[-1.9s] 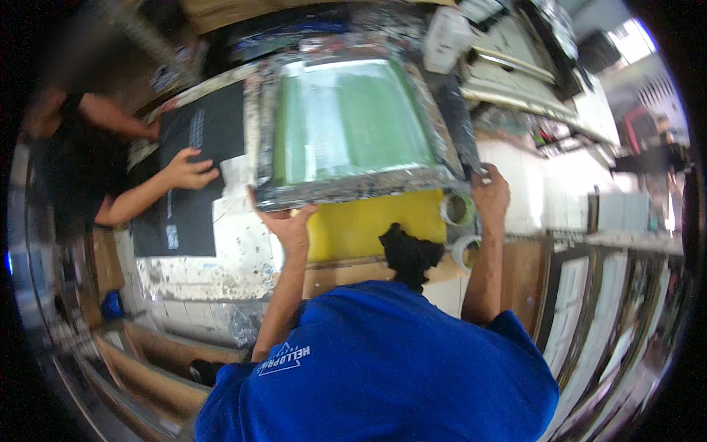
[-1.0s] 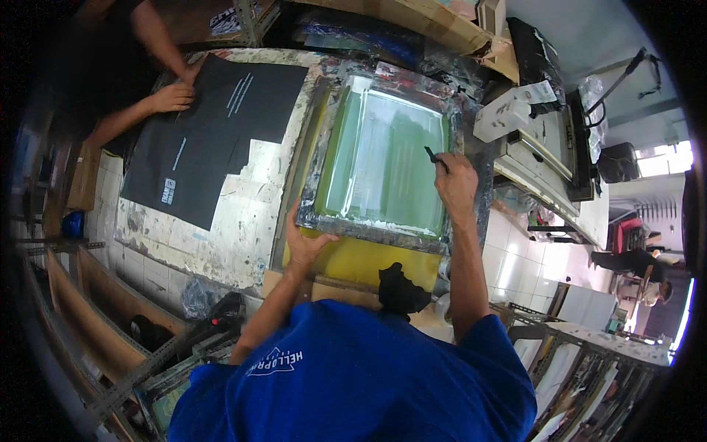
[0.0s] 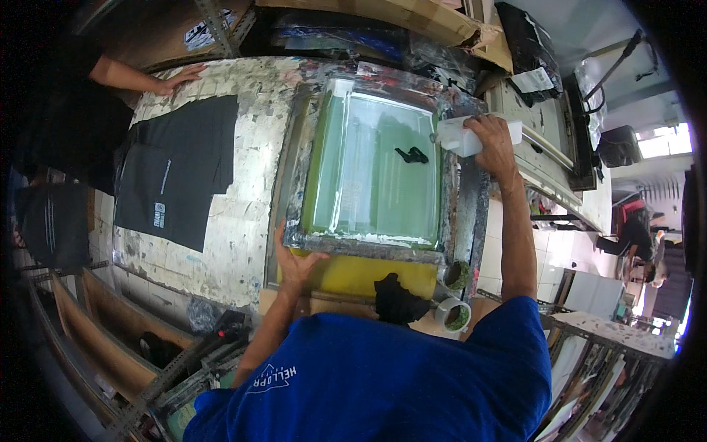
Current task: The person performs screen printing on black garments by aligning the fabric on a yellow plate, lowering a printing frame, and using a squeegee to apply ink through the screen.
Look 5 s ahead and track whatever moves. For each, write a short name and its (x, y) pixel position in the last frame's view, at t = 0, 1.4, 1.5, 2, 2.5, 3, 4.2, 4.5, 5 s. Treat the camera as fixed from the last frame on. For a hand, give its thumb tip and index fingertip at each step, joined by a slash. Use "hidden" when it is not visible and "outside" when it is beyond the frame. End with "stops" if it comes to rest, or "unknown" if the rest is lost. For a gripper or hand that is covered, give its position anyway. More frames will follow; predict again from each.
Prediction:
green mesh printing frame: (373, 168) (370, 179) (369, 177) (368, 171) (362, 177) (361, 175) (372, 167) stops
small black rag scrap: (412, 156) (412, 156) (412, 156) (403, 150) (397, 182) (374, 197) (365, 137) (337, 213) (339, 216)
white plastic solvent bottle: (473, 136) (496, 122) (491, 116) stops
left hand: (330, 255)/(285, 220) (340, 252)/(299, 214) (340, 252)/(298, 214) (337, 252)/(295, 217) (340, 253)/(300, 214) (341, 254)/(302, 215) (339, 256)/(294, 219) stops
right hand: (478, 146)/(467, 124) (478, 146)/(483, 137) (471, 148)/(476, 137) (407, 165)/(416, 142) (407, 192)/(407, 169) (394, 206)/(387, 180) (368, 166)/(367, 139) (357, 218)/(345, 188) (359, 217)/(349, 189)

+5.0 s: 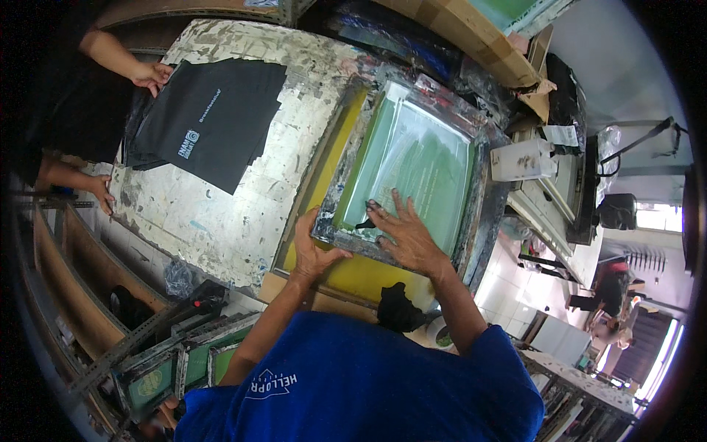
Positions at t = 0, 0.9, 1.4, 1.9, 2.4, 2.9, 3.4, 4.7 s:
small black rag scrap: (368, 218) (384, 224) (423, 234) (437, 227) (430, 147) (458, 146) (419, 177) (423, 217)
right hand: (382, 223)/(379, 193) (395, 234)/(394, 204) (420, 249)/(429, 220) (426, 234)/(448, 216) (414, 152)/(437, 143) (433, 144)/(454, 140) (404, 188)/(422, 175) (433, 223)/(433, 215)

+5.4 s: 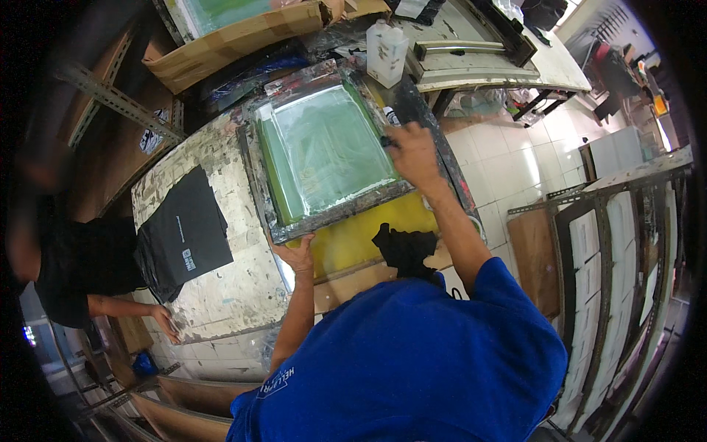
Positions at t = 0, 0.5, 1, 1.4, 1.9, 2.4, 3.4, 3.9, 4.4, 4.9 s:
green mesh printing frame: (326, 149) (321, 143) (314, 129) (298, 129) (294, 128) (300, 132) (338, 57) outside outside (330, 15)
small black rag scrap: (387, 141) (435, 156) stops
large crumpled black cloth: (405, 250) (405, 250) (360, 201) (363, 207) (367, 215) (370, 207) (418, 245) stops
white paper with red and black test prints: hidden hidden hidden hidden hidden hidden hidden (272, 271) (264, 247) (266, 297)
left hand: (312, 230)/(274, 226) (294, 217)/(257, 212) (291, 210)/(237, 201) (299, 217)/(241, 210) (302, 221)/(245, 214) (304, 219)/(246, 212) (333, 301)/(309, 289) (296, 274)/(287, 283) (288, 257)/(282, 263) (279, 304)/(277, 301)
right hand: (399, 147)/(396, 137) (419, 229)/(413, 209) (378, 169)/(361, 165) (369, 140)/(351, 138) (381, 156)/(362, 155) (383, 158)/(364, 159) (380, 82)/(386, 36) (388, 32)/outside (402, 43)/outside (388, 72)/(395, 14)

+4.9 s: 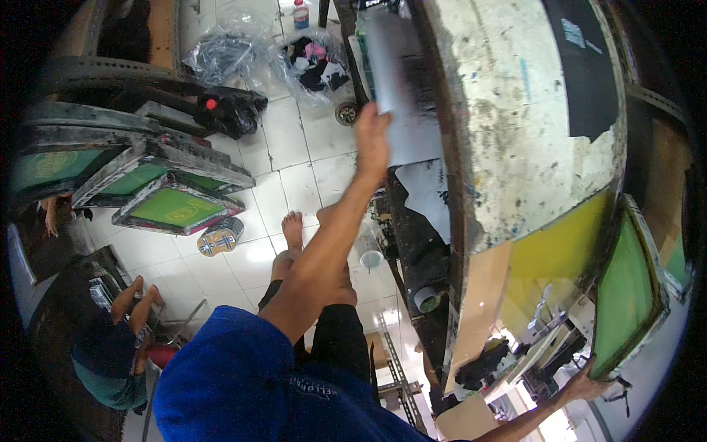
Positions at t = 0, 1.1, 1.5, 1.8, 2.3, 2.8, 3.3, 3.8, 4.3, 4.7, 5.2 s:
green mesh printing frame: (626, 293) (626, 299) (629, 294) (613, 307) (599, 291) (602, 288) (602, 288) (602, 288) (602, 288) (602, 288) (613, 307)
white paper with red and black test prints: (400, 88) (550, 233) (545, 246) (605, 220) stops
ink-stained squeegee: (613, 249) (613, 249) (613, 249) (613, 249) (613, 249) (608, 236) (566, 309) (565, 299) (593, 246) (606, 231) (635, 280)
left hand: (387, 115)/(387, 109) (480, 310)/(509, 295) (508, 266)/(524, 280) (562, 287)/(593, 236) (528, 267)/(557, 225) (529, 273)/(555, 227) (530, 268)/(556, 226) (526, 262)/(550, 222) (519, 262)/(546, 227) (526, 264)/(550, 225) (564, 269)/(587, 236)
right hand: (597, 356)/(615, 378) (606, 349)/(626, 365) (593, 346)/(613, 361) (562, 346)/(581, 352) (596, 268)/(617, 274) (602, 244)/(612, 238) (555, 313)/(564, 300) (538, 306)/(572, 286) (574, 255)/(599, 247) (591, 236)/(614, 230) (565, 343)/(596, 329)

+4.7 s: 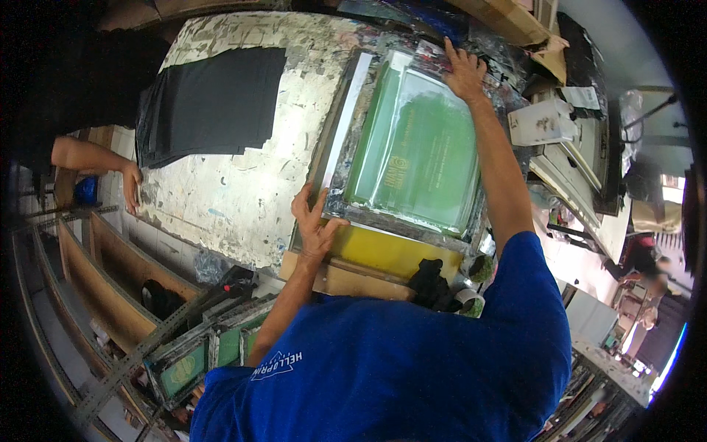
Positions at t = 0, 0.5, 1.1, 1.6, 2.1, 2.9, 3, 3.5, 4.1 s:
green mesh printing frame: (418, 146) (430, 151) (465, 133) (461, 123) (462, 123) (478, 118) (479, 115) (479, 117) (453, 148)
white paper with red and black test prints: (348, 116) (348, 116) (387, 167) (375, 159) (382, 170) (359, 160) (342, 165) (370, 164) (377, 239)
ink-stained squeegee: (439, 57) (467, 61) stops
left hand: (350, 220)/(326, 190) (349, 204)/(322, 177) (344, 190)/(315, 170) (317, 179)/(305, 166) (349, 232)/(347, 224) (363, 222)/(359, 196) (368, 219)/(362, 192) (415, 185)/(419, 164) (358, 191)/(305, 132)
right hand: (445, 76)/(447, 41) (452, 224)/(469, 174) (508, 191)/(540, 153) (516, 187)/(545, 147) (517, 187)/(548, 147) (521, 173)/(556, 134) (522, 171)/(559, 132) (524, 175)/(559, 131) (469, 235)/(492, 195)

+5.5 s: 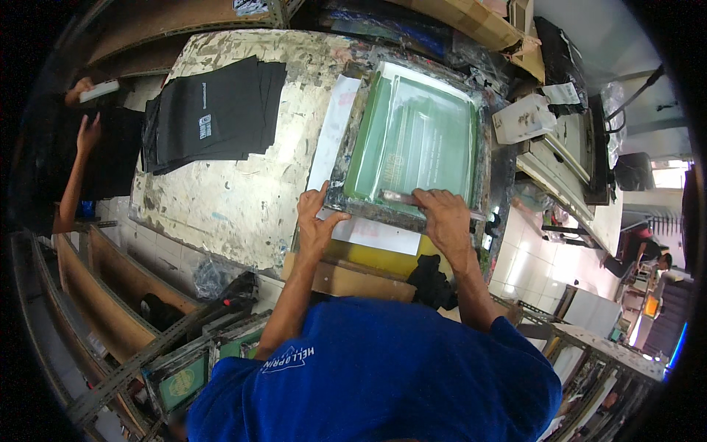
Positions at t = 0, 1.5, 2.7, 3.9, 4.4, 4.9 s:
green mesh printing frame: (413, 144) (413, 149) (438, 60) (455, 75) (471, 82) (480, 81)
white paper with red and black test prints: (370, 230) (370, 230) (266, 297) hidden hidden hidden
ink-stained squeegee: (409, 199) (428, 63) hidden hidden hidden hidden
black fabric bag with white logo: (210, 110) (210, 110) (210, 110) (210, 110) (223, 111) (253, 145)
left hand: (350, 218)/(327, 184) (349, 214)/(326, 184) (258, 352)/(251, 343) (230, 241)/(217, 236) (273, 133)/(272, 124) (322, 182)/(323, 166)
right hand: (430, 203)/(419, 189) (443, 105)/(447, 65) (523, 112)/(527, 72) (537, 136)/(539, 91) (544, 145)/(554, 104) (547, 139)/(555, 102)

